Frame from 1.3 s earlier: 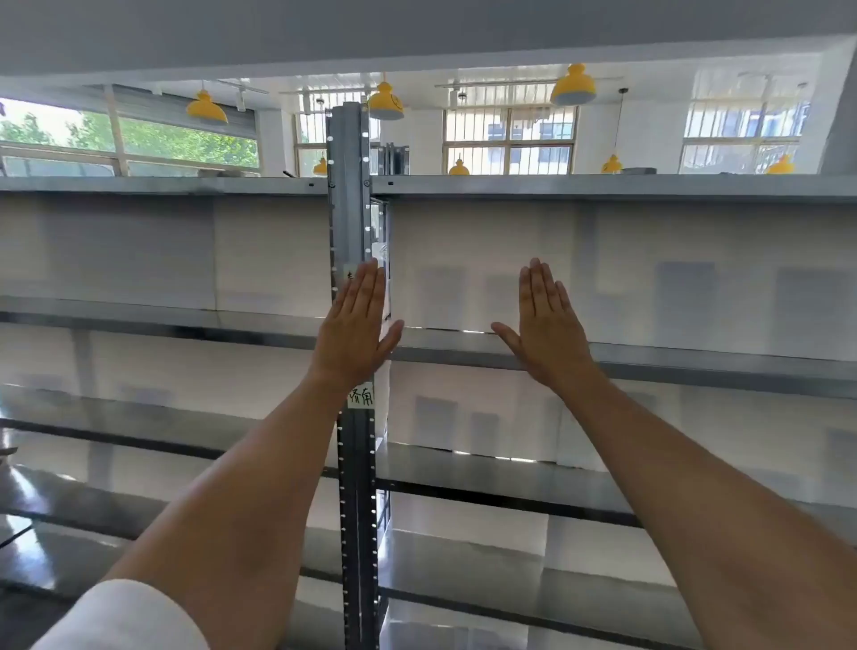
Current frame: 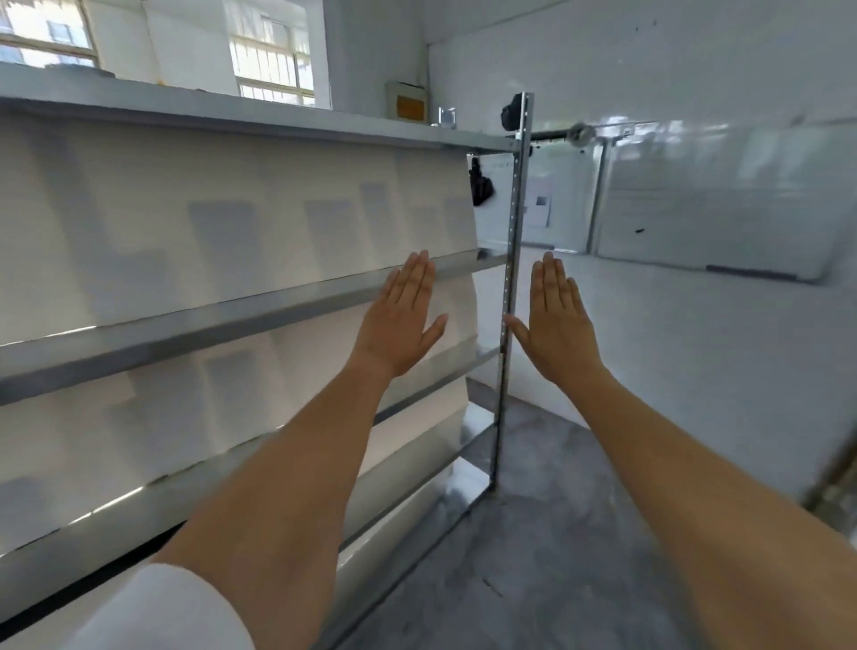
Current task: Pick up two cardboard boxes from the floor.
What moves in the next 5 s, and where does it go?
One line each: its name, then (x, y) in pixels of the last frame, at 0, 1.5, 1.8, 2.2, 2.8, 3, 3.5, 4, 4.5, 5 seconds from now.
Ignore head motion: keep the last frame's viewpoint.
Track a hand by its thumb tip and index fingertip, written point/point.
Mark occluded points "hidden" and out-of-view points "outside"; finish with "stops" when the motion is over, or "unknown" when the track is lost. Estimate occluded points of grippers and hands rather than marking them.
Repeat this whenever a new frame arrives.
left hand: (443, 313)/(425, 262) (614, 416)/(610, 383) (607, 395)/(604, 366) (601, 386)/(595, 362) (662, 373)/(653, 349) (662, 369)/(654, 349) (644, 351)/(637, 335) (660, 349)/(653, 335) (683, 349)/(675, 341) (669, 345)/(664, 352)
right hand: (507, 314)/(544, 263) (652, 434)/(686, 407) (634, 408)/(667, 388) (639, 403)/(669, 385) (691, 391)/(719, 374) (690, 388)/(716, 373) (678, 369)/(698, 357) (688, 365)/(706, 355) (707, 365)/(725, 359) (704, 361)/(706, 377)

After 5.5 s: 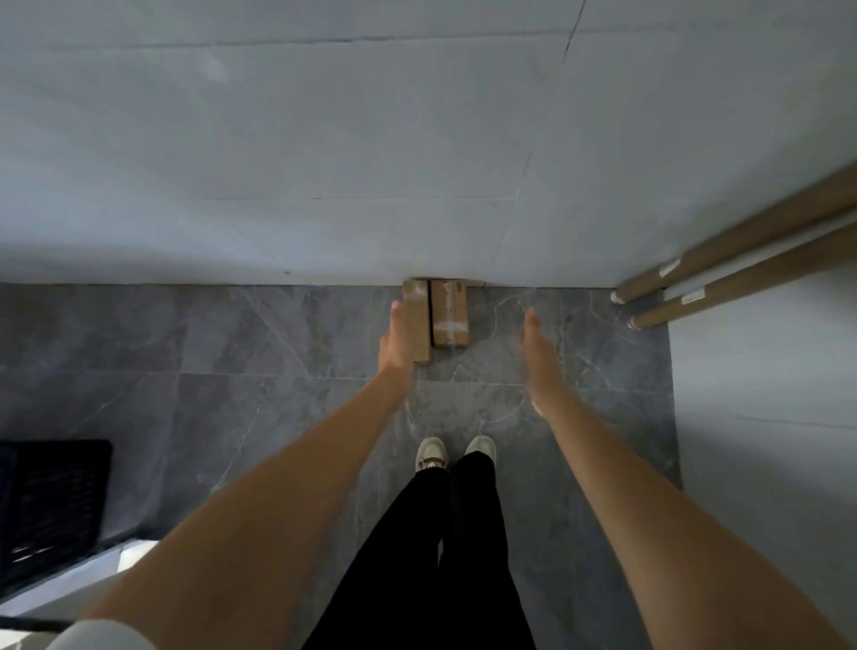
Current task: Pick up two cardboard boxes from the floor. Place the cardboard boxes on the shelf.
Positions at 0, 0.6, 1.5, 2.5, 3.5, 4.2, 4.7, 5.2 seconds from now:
small taped cardboard box with green note: (450, 314) (450, 314) (450, 310) (471, 271) outside hidden hidden hidden
left hand: (397, 303)/(401, 315) (436, 314)/(434, 320) (433, 300)/(432, 305) (439, 243)/(444, 255) unknown
right hand: (527, 310)/(512, 321) (481, 318)/(477, 325) (465, 301)/(458, 306) (499, 253)/(483, 259) unknown

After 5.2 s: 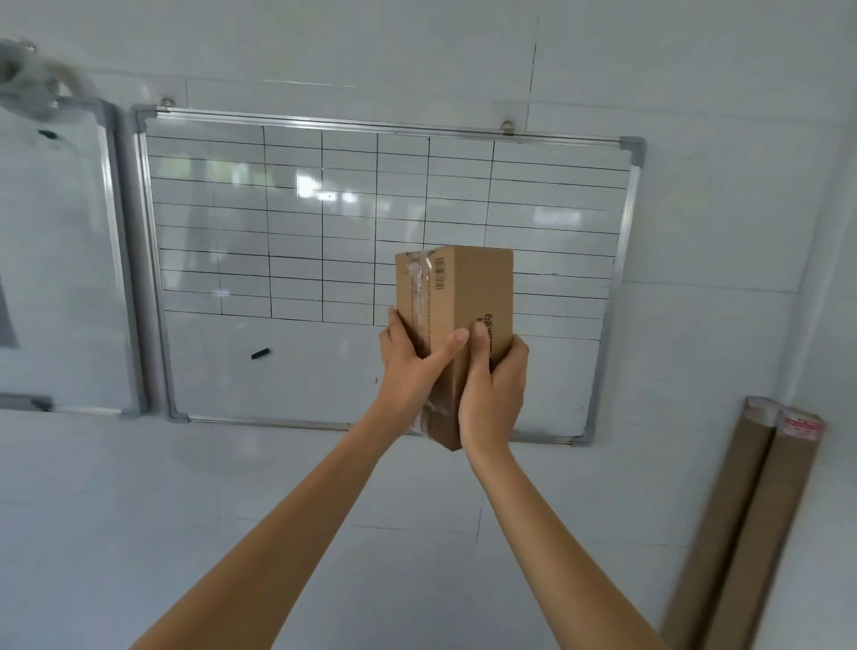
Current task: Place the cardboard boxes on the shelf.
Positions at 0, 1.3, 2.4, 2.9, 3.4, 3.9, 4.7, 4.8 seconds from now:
small taped cardboard box with green note: (455, 342) (457, 332) (449, 331) (439, 359) (445, 405) (468, 339) (415, 391) (422, 378)
left hand: (467, 331)/(409, 307) (448, 318)/(410, 287) (452, 322)/(432, 311) (430, 349)/(424, 322) (439, 387)/(444, 348) (391, 366)/(412, 359) (373, 321)/(384, 332) (381, 304)/(374, 301)
right hand: (480, 323)/(488, 335) (464, 321)/(505, 310) (413, 371)/(509, 316) (439, 393)/(489, 338) (471, 339)/(465, 322) (520, 310)/(516, 320) (463, 441)/(455, 392) (463, 428)/(460, 387)

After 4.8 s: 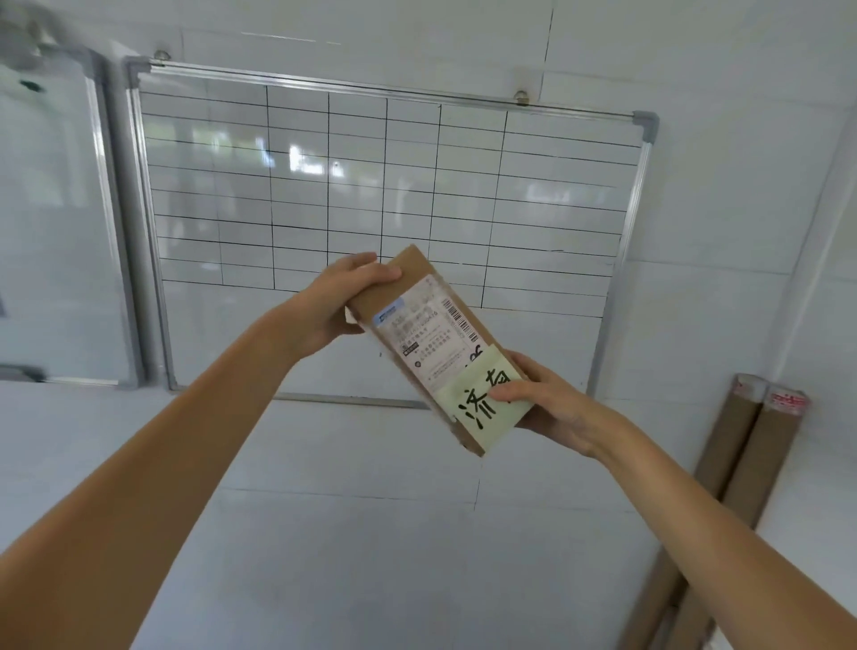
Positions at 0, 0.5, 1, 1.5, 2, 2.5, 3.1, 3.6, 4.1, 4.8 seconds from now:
small taped cardboard box with green note: (441, 348) (463, 306) (473, 327) (464, 339) (404, 342) (353, 319) (242, 317) outside hidden hidden
left hand: (403, 273)/(391, 271) (444, 305)/(431, 276) (428, 301)/(450, 297) (422, 307)/(432, 290) (374, 315)/(369, 288) (328, 296)/(317, 271) (213, 296)/(188, 262) outside unknown
right hand: (483, 397)/(475, 358) (461, 359)/(463, 350) (503, 311)/(495, 299) (500, 318)/(486, 304) (440, 315)/(427, 300) (382, 294)/(371, 279) (272, 291)/(254, 278) outside unknown

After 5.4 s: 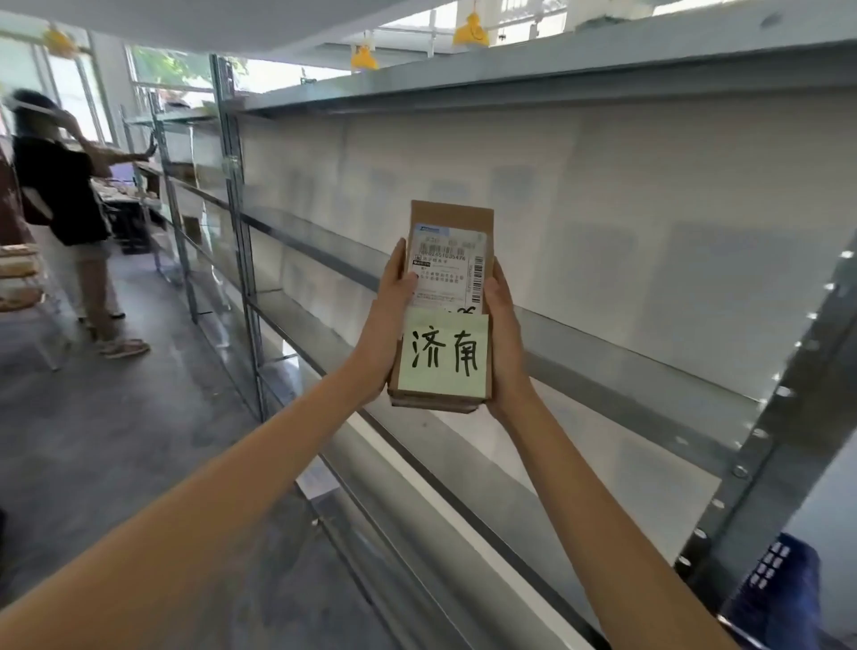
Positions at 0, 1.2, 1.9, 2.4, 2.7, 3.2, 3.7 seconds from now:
small taped cardboard box with green note: (445, 306) (382, 273) (293, 241) (228, 233) (223, 227) (220, 215) (185, 206)
left hand: (420, 274)/(429, 245) (361, 257)/(358, 233) (270, 228)/(264, 211) (206, 220)/(200, 207) (202, 213)/(198, 202) (201, 203)/(196, 193) (166, 194)/(164, 185)
right hand: (475, 280)/(477, 263) (401, 254)/(390, 246) (307, 226)/(304, 219) (244, 219)/(241, 213) (237, 214)/(235, 210) (231, 205)/(230, 202) (196, 197)/(198, 195)

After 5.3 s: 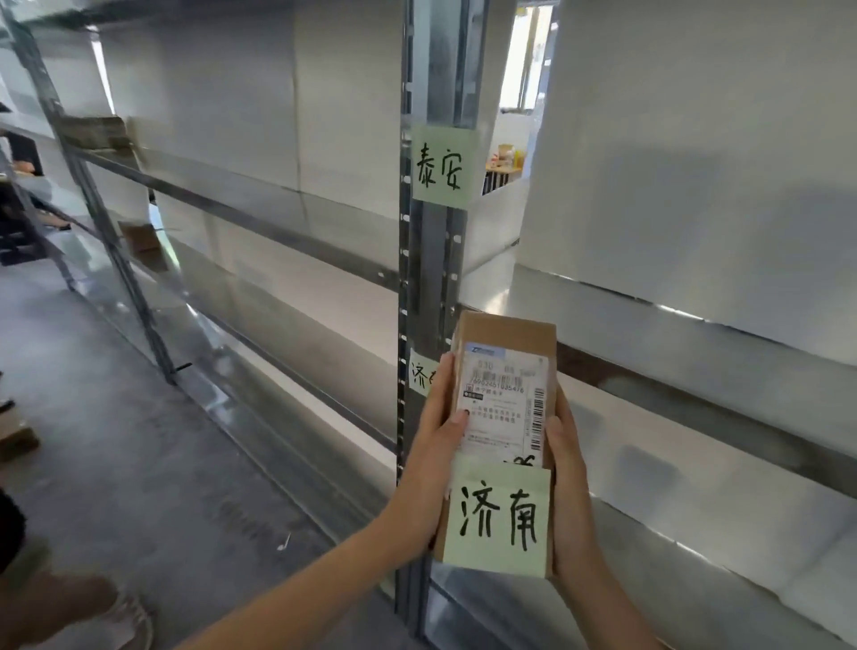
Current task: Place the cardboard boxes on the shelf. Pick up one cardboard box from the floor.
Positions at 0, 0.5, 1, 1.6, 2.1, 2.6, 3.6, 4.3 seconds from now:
small taped cardboard box with green note: (499, 442) (498, 464) (495, 495) (530, 525) (560, 473) (550, 481) (533, 470) hidden

